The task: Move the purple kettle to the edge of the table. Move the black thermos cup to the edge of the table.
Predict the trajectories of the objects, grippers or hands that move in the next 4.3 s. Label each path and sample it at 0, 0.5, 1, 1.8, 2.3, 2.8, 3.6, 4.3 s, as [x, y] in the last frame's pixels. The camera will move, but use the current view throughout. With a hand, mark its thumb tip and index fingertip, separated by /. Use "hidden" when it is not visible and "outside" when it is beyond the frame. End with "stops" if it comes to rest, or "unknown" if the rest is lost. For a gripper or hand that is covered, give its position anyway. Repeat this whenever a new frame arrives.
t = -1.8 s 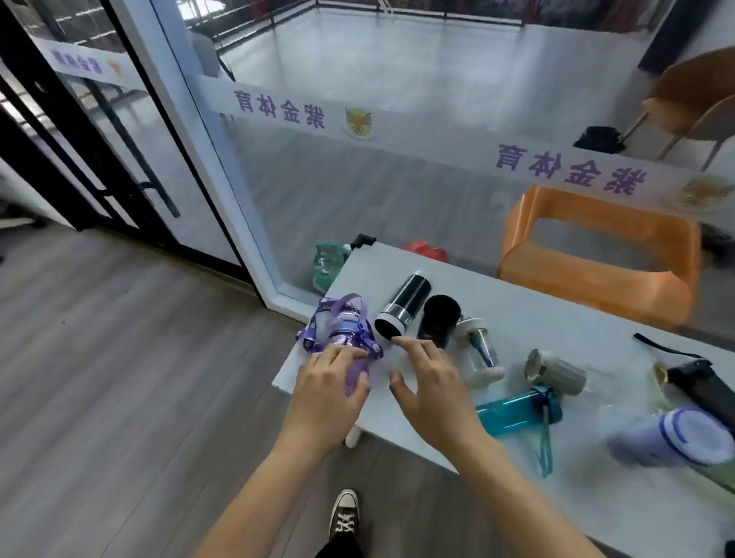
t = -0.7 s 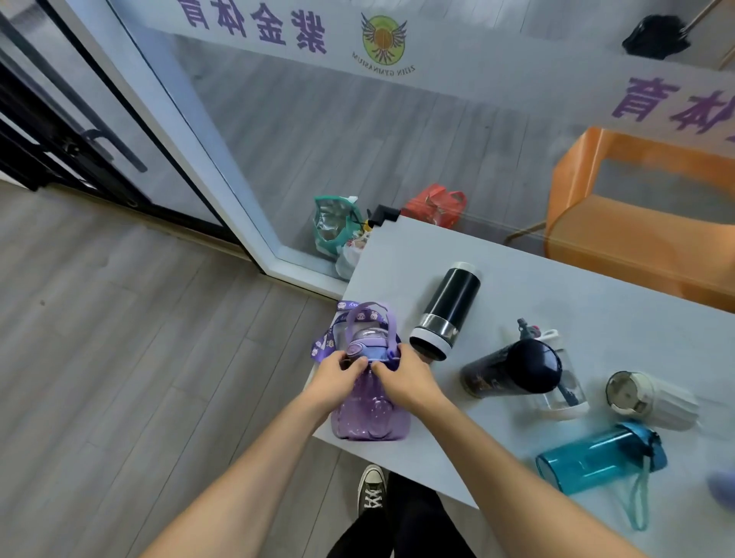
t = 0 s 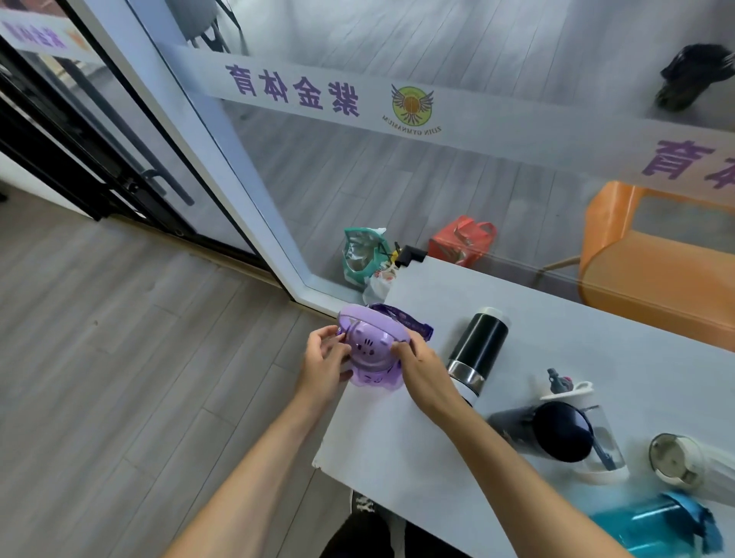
purple kettle with handle and strap: [372, 347] [376, 347] [396, 313] [424, 268] [421, 278] [429, 264] stops
left hand: [346, 348]/[342, 332] [362, 331]/[353, 320] [388, 301]/[380, 292] [413, 252]/[416, 245] [412, 260]/[409, 255] [420, 244]/[414, 239] [454, 340]/[454, 332] [493, 397]/[475, 344]
right hand: [396, 341]/[386, 338] [409, 334]/[415, 354] [406, 295]/[419, 306] [443, 245]/[444, 261] [437, 254]/[443, 267] [449, 238]/[450, 259] [538, 282]/[529, 292] [521, 348]/[504, 336]

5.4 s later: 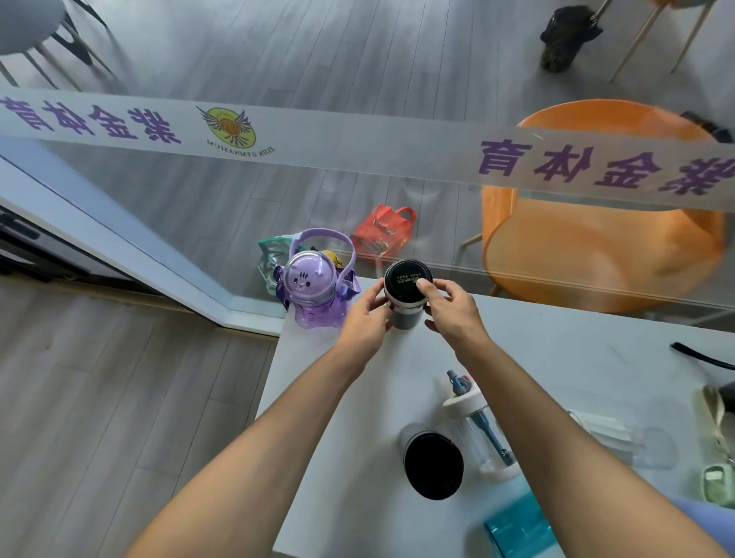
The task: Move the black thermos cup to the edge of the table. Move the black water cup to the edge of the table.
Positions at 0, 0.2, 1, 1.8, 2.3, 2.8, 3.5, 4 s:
tall slim black water cup: [432, 461] [432, 461] [432, 461] [429, 459] [446, 414] [496, 303] [488, 300] [481, 301]
left hand: [388, 313]/[392, 285] [377, 318]/[380, 284] [381, 312]/[387, 276] [394, 451]/[414, 441] [414, 398]/[440, 393] [467, 334]/[477, 292] [468, 321]/[472, 288] [439, 363]/[435, 351]
right hand: [421, 280]/[425, 284] [412, 277]/[416, 282] [414, 274]/[420, 280] [466, 442]/[448, 454] [488, 389]/[464, 395] [525, 284]/[506, 295] [518, 274]/[495, 284] [512, 333]/[504, 351]

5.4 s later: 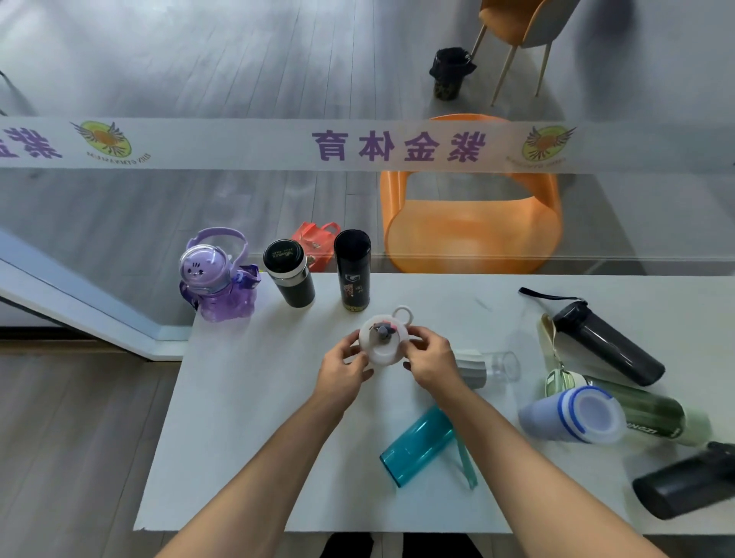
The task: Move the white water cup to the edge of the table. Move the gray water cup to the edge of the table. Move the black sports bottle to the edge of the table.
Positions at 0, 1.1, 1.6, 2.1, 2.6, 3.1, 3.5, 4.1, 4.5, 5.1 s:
clear straw cup with white lid: [384, 339] [418, 284] stops
clear cup with gray lid and sleeve: [477, 368] [477, 368] [477, 368] [477, 368] [472, 357] [486, 338] [492, 315] [493, 282] stops
left hand: [370, 349]/[362, 332] [415, 294]/[413, 276] [418, 356]/[416, 338] [432, 372]/[430, 353] [436, 352]/[440, 356] [474, 341]/[470, 328] [482, 321]/[479, 308] [483, 298]/[482, 280] [493, 325]/[495, 312] [564, 344]/[575, 342]
right hand: [402, 339]/[402, 330] [437, 279]/[438, 277] [467, 308]/[461, 307] [479, 377]/[471, 363] [479, 378]/[471, 348] [513, 335]/[502, 347] [514, 311]/[507, 308] [513, 274]/[506, 272] [543, 290]/[533, 289] [635, 344]/[627, 337]

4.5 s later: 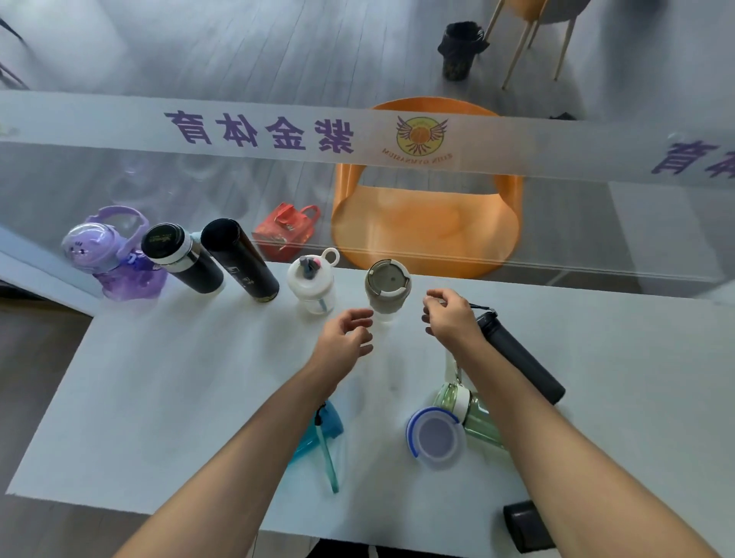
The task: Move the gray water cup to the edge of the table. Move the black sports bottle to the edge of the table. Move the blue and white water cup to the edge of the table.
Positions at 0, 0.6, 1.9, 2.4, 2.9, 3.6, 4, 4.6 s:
black sports bottle with strap: [520, 358] [520, 358] [519, 315] [478, 291] [474, 293] stops
blue and white water cup: [435, 435] [435, 435] [435, 435] [435, 435] [435, 435] [435, 435] [434, 451] [528, 394]
left hand: [360, 333]/[371, 319] [430, 361]/[446, 359] [499, 328]/[504, 301] [458, 322]/[465, 292] [460, 322]/[461, 295] [419, 376]/[426, 365] [421, 443]/[421, 427] [513, 393]/[499, 378]
right hand: [428, 299]/[424, 297] [516, 368]/[515, 359] [551, 313]/[538, 303] [492, 284]/[490, 281] [490, 284]/[485, 278] [489, 362]/[488, 360] [451, 444]/[445, 443] [555, 389]/[548, 383]

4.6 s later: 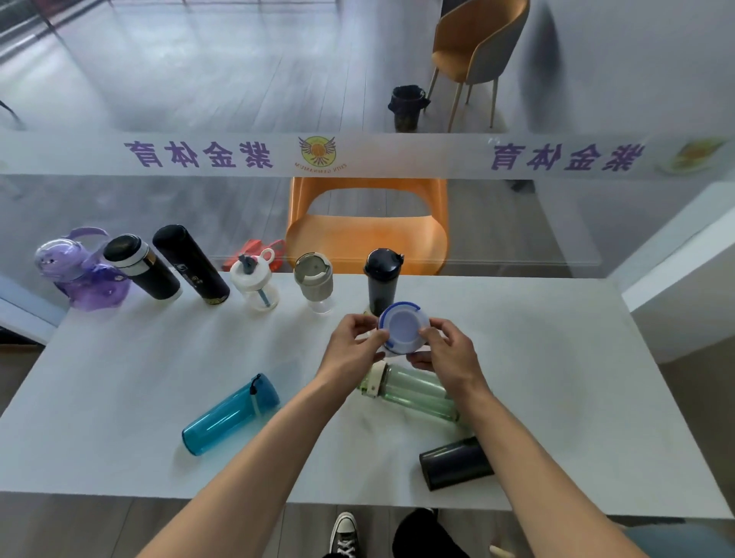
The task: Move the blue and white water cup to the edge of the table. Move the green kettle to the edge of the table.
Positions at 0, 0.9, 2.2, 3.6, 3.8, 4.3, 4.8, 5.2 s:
blue and white water cup: [403, 328] [457, 281] [449, 287] [449, 287] [449, 287] [449, 287] [450, 273] [450, 272]
translucent green kettle: [416, 391] [416, 391] [428, 393] [485, 361] [488, 357] [521, 315] [518, 269] [515, 264]
left hand: [389, 327]/[382, 320] [448, 288]/[442, 277] [407, 407]/[425, 367] [484, 355]/[465, 344] [485, 346]/[476, 349] [503, 326]/[506, 312] [461, 288]/[458, 251] [459, 284]/[458, 247]
right hand: [425, 325]/[423, 323] [478, 278]/[473, 276] [462, 422]/[462, 387] [511, 338]/[498, 347] [516, 340]/[503, 336] [515, 322]/[535, 292] [515, 269]/[532, 242] [510, 260]/[533, 235]

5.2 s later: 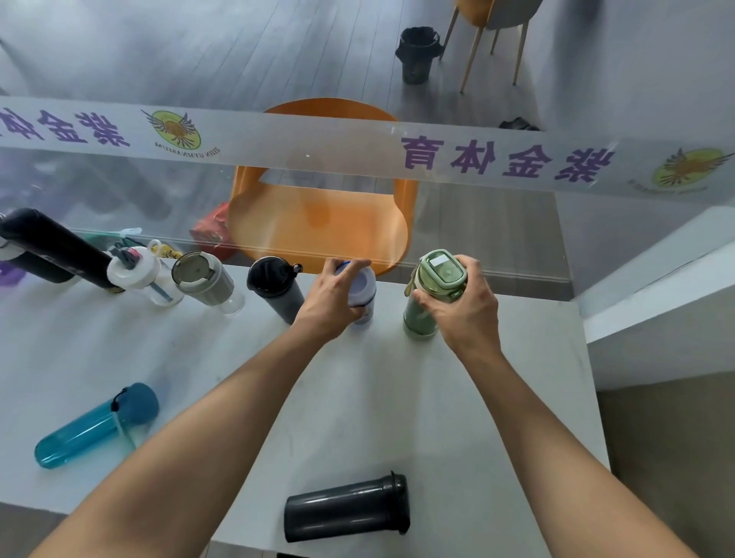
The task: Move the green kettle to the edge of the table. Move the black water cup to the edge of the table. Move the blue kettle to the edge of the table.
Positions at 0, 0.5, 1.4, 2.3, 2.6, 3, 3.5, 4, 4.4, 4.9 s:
dark water cup with black lid: [347, 509] [347, 509] [362, 497] [500, 352] [511, 322] [508, 314] [511, 317] [511, 317] [511, 317] hidden
left hand: [360, 309]/[366, 262] [357, 320]/[355, 261] [330, 544]/[347, 491] [490, 378]/[489, 349] [505, 344]/[505, 314] [502, 338]/[505, 302] [479, 358]/[485, 332] [289, 450]/[305, 435] [112, 516]/[118, 485] [81, 448]/[78, 413]
right hand: [412, 292]/[450, 261] [420, 306]/[465, 273] [402, 518]/[408, 515] [532, 360]/[527, 352] [549, 316]/[546, 317] [550, 308]/[549, 309] [549, 343]/[548, 345] [347, 400]/[344, 392] [150, 476]/[153, 445] [130, 423]/[132, 388]

